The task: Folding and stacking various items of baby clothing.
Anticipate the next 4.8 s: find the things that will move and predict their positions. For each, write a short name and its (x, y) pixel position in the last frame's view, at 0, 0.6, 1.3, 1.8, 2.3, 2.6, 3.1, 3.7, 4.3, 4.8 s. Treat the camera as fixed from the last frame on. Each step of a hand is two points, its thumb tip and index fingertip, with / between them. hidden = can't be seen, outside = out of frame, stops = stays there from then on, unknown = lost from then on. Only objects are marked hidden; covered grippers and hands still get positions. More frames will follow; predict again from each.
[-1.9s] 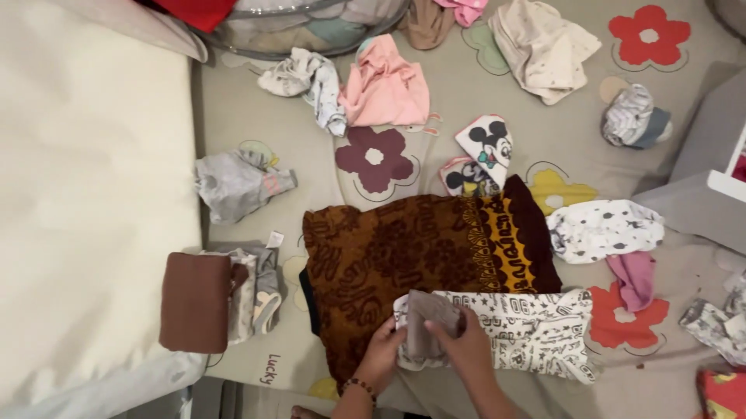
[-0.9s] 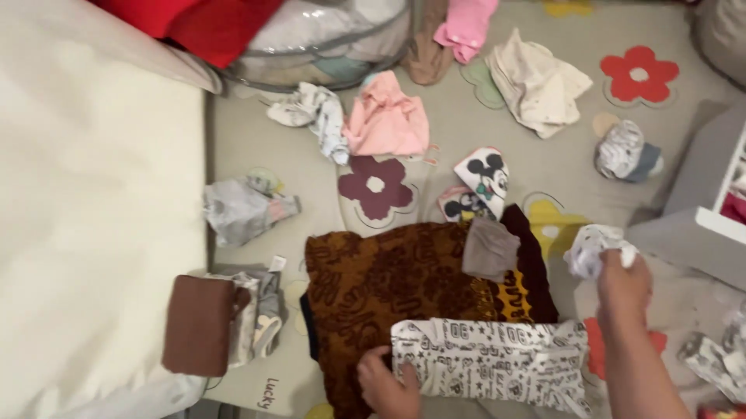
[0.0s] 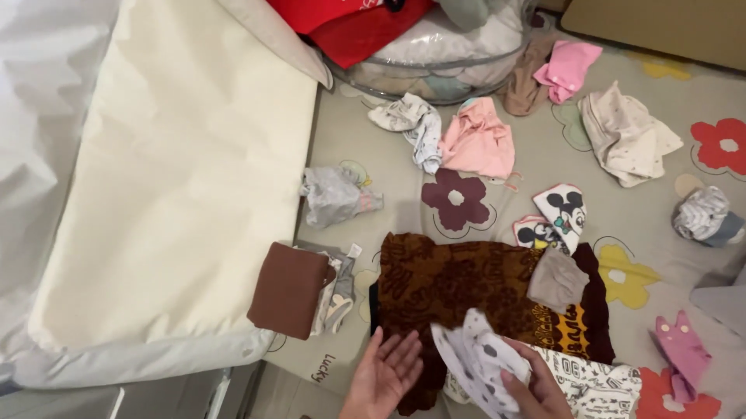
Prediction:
white baby shirt with black lettering print: (577, 384) (577, 384) (577, 384) (577, 384) (577, 384) (577, 384) (577, 384) (577, 384) (582, 372) (609, 398)
white baby pants with dark spots: (481, 363) (437, 351) (356, 167) (374, 172) stops
white baby shorts with faint print: (396, 113) (396, 113) (396, 113) (392, 100) (380, 132) (389, 190) (390, 228) (456, 365) (480, 363) (485, 354)
pale blue patterned baby garment: (428, 140) (428, 140) (428, 140) (422, 126) (509, 153) (524, 184) (454, 172) stops
left hand: (376, 328)/(399, 338) (418, 343)/(425, 325) (334, 167)/(346, 172) (401, 120)/(403, 115) (371, 105)/(365, 102) (368, 158)/(385, 147) (384, 248)/(385, 205) (427, 353)/(424, 347) (467, 363)/(443, 355) (498, 374)/(493, 367)
right hand: (506, 365)/(505, 343) (478, 353)/(480, 324) (422, 162)/(425, 153) (421, 140)/(415, 135) (542, 158)/(535, 157) (549, 167)/(546, 153) (463, 208)/(432, 204) (469, 390)/(478, 364) (498, 407)/(508, 383) (486, 394)/(495, 383)

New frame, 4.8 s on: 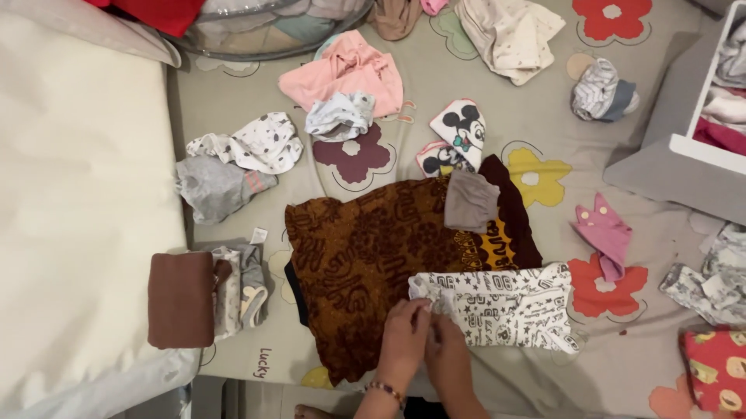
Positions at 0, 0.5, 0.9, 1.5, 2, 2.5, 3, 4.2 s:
white baby shirt with black lettering print: (495, 307) (510, 313) (525, 317) (547, 318) (562, 315) (565, 310) (289, 261) outside
white baby shorts with faint print: (421, 291) (445, 300) hidden hidden hidden hidden hidden hidden
left hand: (425, 309)/(422, 304) (446, 312)/(421, 300) (461, 304)/(451, 303) (514, 306)/(467, 288) (534, 307)/(510, 301) (550, 314)/(538, 309) (310, 294)/(285, 228) outside
right hand: (421, 332)/(429, 317) (441, 349)/(452, 324) (469, 331)/(478, 310) (487, 346)/(524, 308) (550, 333)/(565, 312) (550, 336)/(569, 316) (332, 300)/(333, 246) outside

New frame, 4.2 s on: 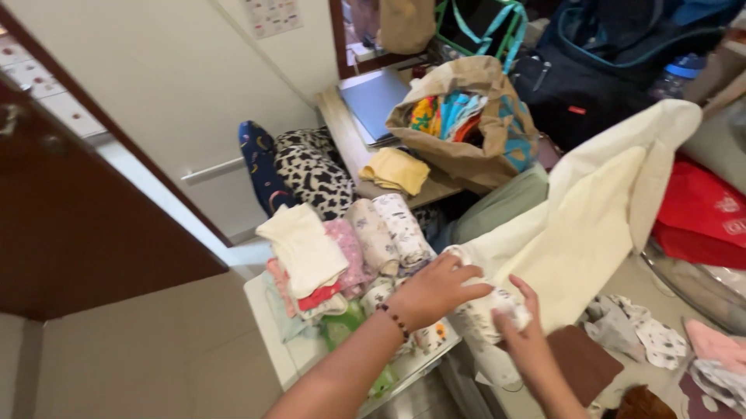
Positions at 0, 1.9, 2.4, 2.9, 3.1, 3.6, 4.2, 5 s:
small taupe baby shorts: outside outside (578, 344) (455, 281) (440, 313) stops
white baby shirt with black lettering print: (490, 312) hidden (527, 314) (527, 314) hidden hidden hidden hidden

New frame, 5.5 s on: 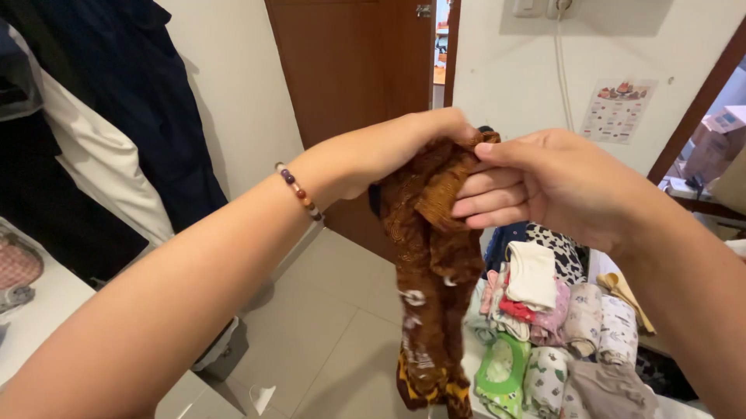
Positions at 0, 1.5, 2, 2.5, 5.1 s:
small taupe baby shorts: (608, 392) (608, 392) (608, 392) (608, 392) (633, 360)
brown batik shirt: (434, 256) (473, 173) (490, 182) (420, 204) hidden
left hand: (475, 138)/(476, 169) (484, 77)/(469, 61) unknown
right hand: (487, 147)/(469, 178) (480, 270)/(485, 252) (464, 310)/(466, 292) (541, 370)/(532, 337) (635, 374)/(635, 381)

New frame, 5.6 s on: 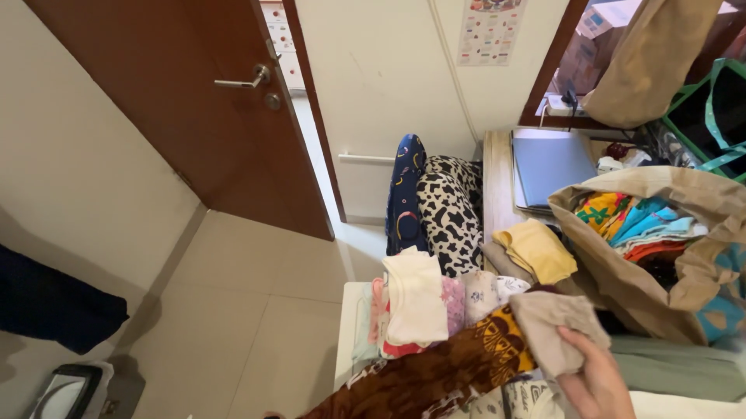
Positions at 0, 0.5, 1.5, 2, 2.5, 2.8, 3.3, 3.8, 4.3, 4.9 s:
small taupe baby shorts: (557, 329) (638, 416) outside (543, 418) hidden hidden hidden hidden hidden outside
brown batik shirt: hidden hidden (433, 407) (430, 410) (410, 417) (398, 415) (372, 415) outside outside outside
right hand: (566, 334)/(563, 320) (642, 418)/(689, 402) outside/(573, 417) (587, 418)/(572, 406) outside/(533, 413) outside/(494, 410) outside/(449, 399) outside/(452, 405) outside outside/(379, 394)

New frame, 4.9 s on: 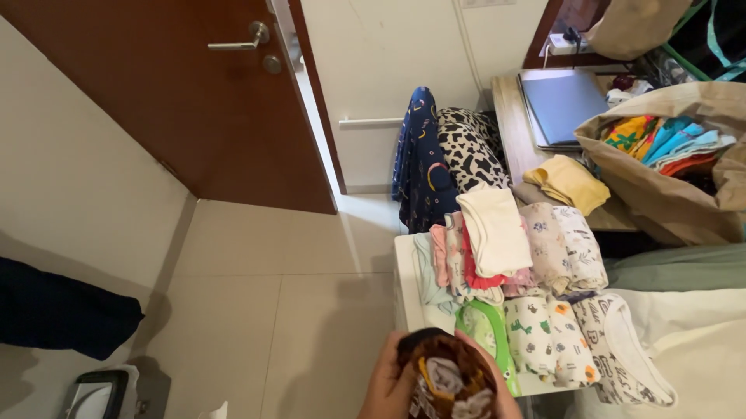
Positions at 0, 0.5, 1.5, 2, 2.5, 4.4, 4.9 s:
brown batik shirt: (445, 375) (467, 378) (527, 371) (557, 353) (591, 333) hidden hidden
left hand: (416, 356)/(418, 328) (454, 382)/(434, 352) (510, 412)/(523, 403) unknown
right hand: (466, 366)/(457, 333) (503, 398)/(501, 366) outside unknown

